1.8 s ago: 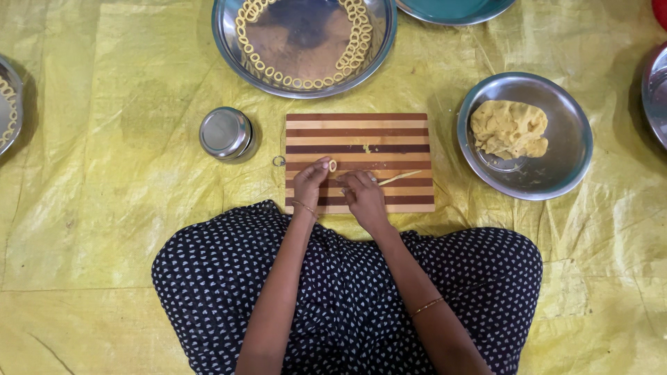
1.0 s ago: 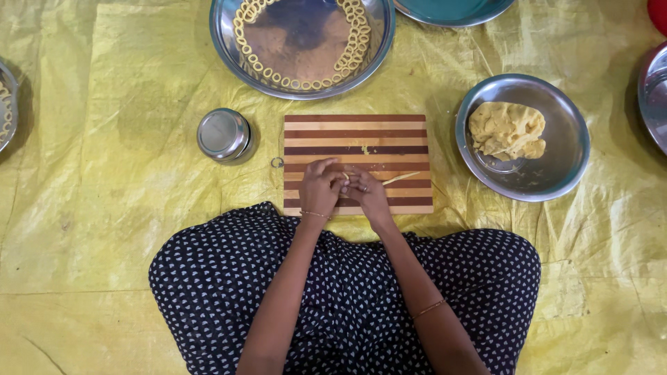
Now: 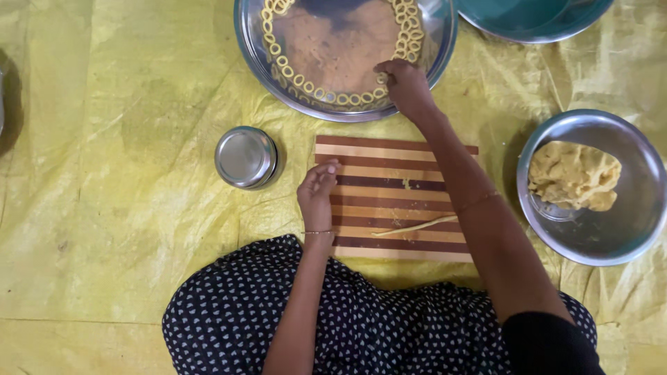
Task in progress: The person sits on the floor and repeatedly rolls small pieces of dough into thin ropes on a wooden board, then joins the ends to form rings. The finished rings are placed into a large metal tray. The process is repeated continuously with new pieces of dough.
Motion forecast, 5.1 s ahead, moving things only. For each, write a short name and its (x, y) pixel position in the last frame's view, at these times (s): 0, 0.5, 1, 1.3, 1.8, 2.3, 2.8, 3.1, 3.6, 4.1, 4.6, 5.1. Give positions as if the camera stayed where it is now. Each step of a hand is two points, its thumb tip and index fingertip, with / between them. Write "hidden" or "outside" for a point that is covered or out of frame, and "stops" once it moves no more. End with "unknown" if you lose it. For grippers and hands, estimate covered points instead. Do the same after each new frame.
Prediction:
small dough ring: (382, 78) (369, 85) (383, 96) stops
thin dough rope: (419, 226) (419, 226) (419, 226) (419, 226) (427, 235) (420, 229) (414, 233) (405, 246) (417, 229) (408, 233) (404, 234) (411, 242)
left hand: (333, 172)/(337, 167) (333, 167)/(337, 164) (329, 172)/(333, 168) (383, 211)/(381, 208) (383, 230)/(383, 231) (375, 206)/(375, 200) (358, 193)/(359, 184) (358, 189)/(359, 180) (354, 190)/(356, 181) (355, 190)/(357, 182) (351, 189)/(352, 181) (340, 198)/(319, 177)
right hand: (392, 77)/(377, 66) (389, 89)/(366, 77) (408, 136)/(395, 122) (461, 232)/(456, 220) (465, 234)/(466, 228) (460, 216)/(469, 201) (417, 188)/(435, 158) (400, 221)/(414, 188) (425, 182)/(450, 147) (408, 201)/(427, 168) (400, 200)/(418, 168) (442, 193)/(468, 167)

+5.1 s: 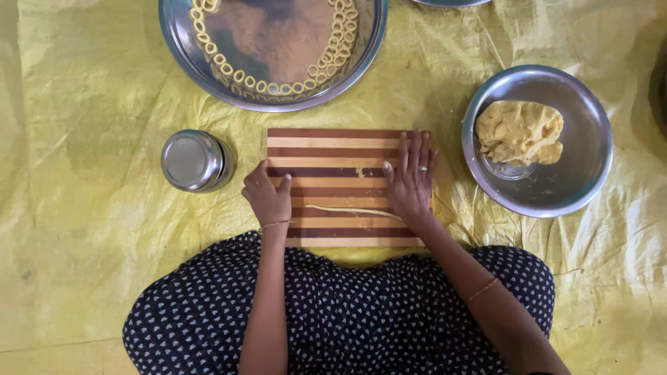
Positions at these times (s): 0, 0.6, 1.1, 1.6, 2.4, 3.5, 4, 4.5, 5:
thin dough rope: (362, 210) (356, 198) (352, 219) (351, 195) (345, 213) (379, 204) (376, 189) (370, 199) (386, 196)
left hand: (290, 177)/(266, 160) (298, 195)/(265, 159) (299, 195)/(264, 160) (298, 193)/(264, 160) (267, 166)/(264, 159) (341, 193)/(349, 181) (357, 207)/(361, 205) (348, 187)/(347, 179) (352, 194)/(354, 185)
right hand: (384, 159)/(406, 129) (338, 156)/(352, 120) (314, 201)/(326, 166) (298, 155)/(308, 120) (279, 200)/(277, 162) (366, 203)/(366, 199) (382, 197)/(380, 190) (364, 205)/(365, 196) (362, 202)/(364, 191)

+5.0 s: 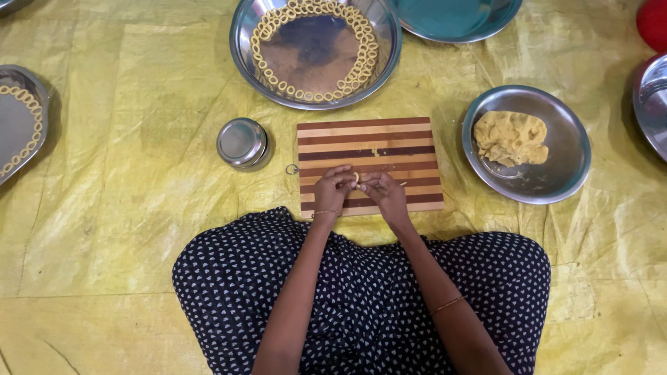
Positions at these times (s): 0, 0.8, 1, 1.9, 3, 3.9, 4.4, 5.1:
small dough ring: (354, 178) (357, 178) (357, 178) (338, 167) (346, 167) (342, 174) (342, 169) (340, 167)
left hand: (354, 185)/(356, 177) (356, 182)/(359, 175) (352, 183)/(356, 178) (341, 171)/(340, 170) (342, 169)/(346, 165) stops
right hand: (362, 187)/(364, 180) (364, 185)/(367, 176) (364, 184)/(367, 176) (353, 200)/(344, 193) stops

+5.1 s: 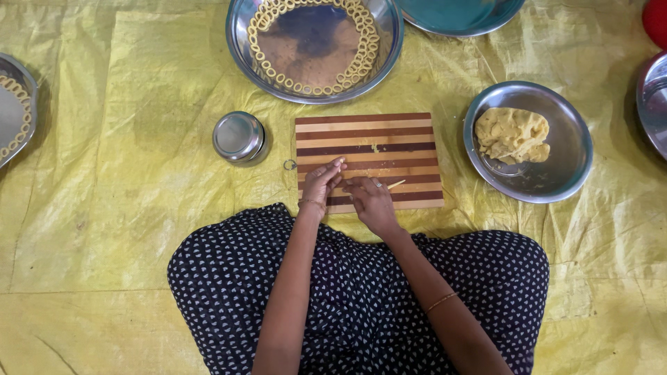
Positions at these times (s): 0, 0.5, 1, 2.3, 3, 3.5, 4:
thin dough rope: (389, 186) (389, 186) (389, 186) (389, 186) (361, 187) (363, 172) (362, 176)
small dough ring: (342, 162) (359, 178) (358, 167) (318, 80) stops
left hand: (338, 162)/(344, 161) (357, 184)/(359, 183) (320, 145)/(320, 144) (302, 143)/(305, 141) (333, 201)/(333, 193) (339, 175)/(337, 174) (328, 161)/(324, 161)
right hand: (354, 198)/(346, 191) (359, 188)/(358, 172) (364, 174)/(362, 160) (360, 109)/(349, 96) (388, 189)/(384, 183) (386, 177)/(387, 172) (363, 163)/(376, 139)

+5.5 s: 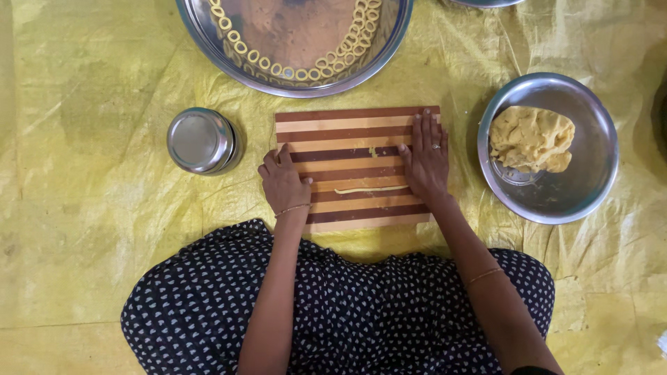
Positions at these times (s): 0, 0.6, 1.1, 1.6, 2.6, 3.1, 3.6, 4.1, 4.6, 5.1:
thin dough rope: (378, 189) (375, 177) (376, 194) (372, 165) (367, 166) (373, 189) (374, 162) (375, 182) (387, 197) (384, 196)
left hand: (309, 182)/(285, 146) (310, 183)/(285, 148) (310, 182)/(286, 147) (312, 182)/(287, 146) (311, 182)/(287, 147) (311, 181)/(287, 146) (312, 179)/(290, 144) (313, 177)/(290, 143) (329, 187)/(326, 168) (426, 218)/(430, 206)
right hand: (402, 144)/(419, 115) (324, 143)/(338, 110) (322, 189)/(330, 154) (317, 126)/(331, 95) (351, 123)/(363, 91) (349, 175)/(359, 140) (324, 119)/(340, 88) (330, 161)/(349, 127) (401, 209)/(420, 179) (407, 217)/(422, 190)

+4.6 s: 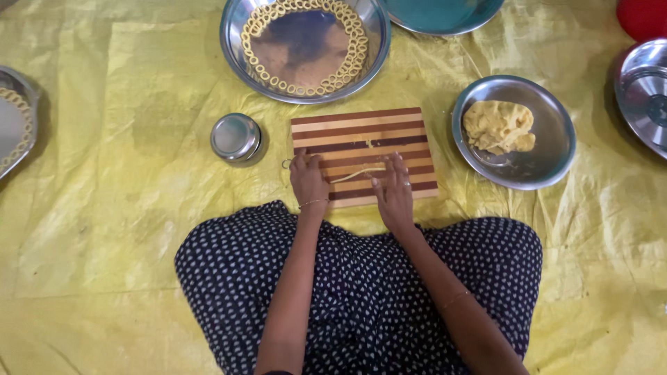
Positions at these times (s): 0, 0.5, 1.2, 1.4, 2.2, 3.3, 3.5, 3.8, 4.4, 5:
thin dough rope: (363, 172) (361, 174) (360, 178) (358, 175) (363, 151) (361, 157) (361, 157) (363, 158) (363, 158) (361, 171)
small dough ring: hidden hidden hidden hidden hidden (343, 153) (346, 152) (349, 151) (347, 154) (332, 140)
left hand: (320, 175)/(316, 158) (383, 162)/(383, 151) (341, 160)/(343, 155) (340, 160)/(342, 152) (346, 172)/(349, 167) (344, 158)/(343, 154) (346, 158)/(346, 152) (344, 156)/(351, 150) (340, 160)/(342, 154) (332, 142)/(333, 142)
right hand: (374, 179)/(387, 158) (379, 183)/(386, 159) (364, 179)/(358, 172) (362, 173)/(355, 170) (365, 156)/(363, 148) (350, 163)/(353, 143) (351, 162)/(355, 142) (353, 160)/(357, 140) (354, 159)/(357, 140) (340, 171)/(330, 160)

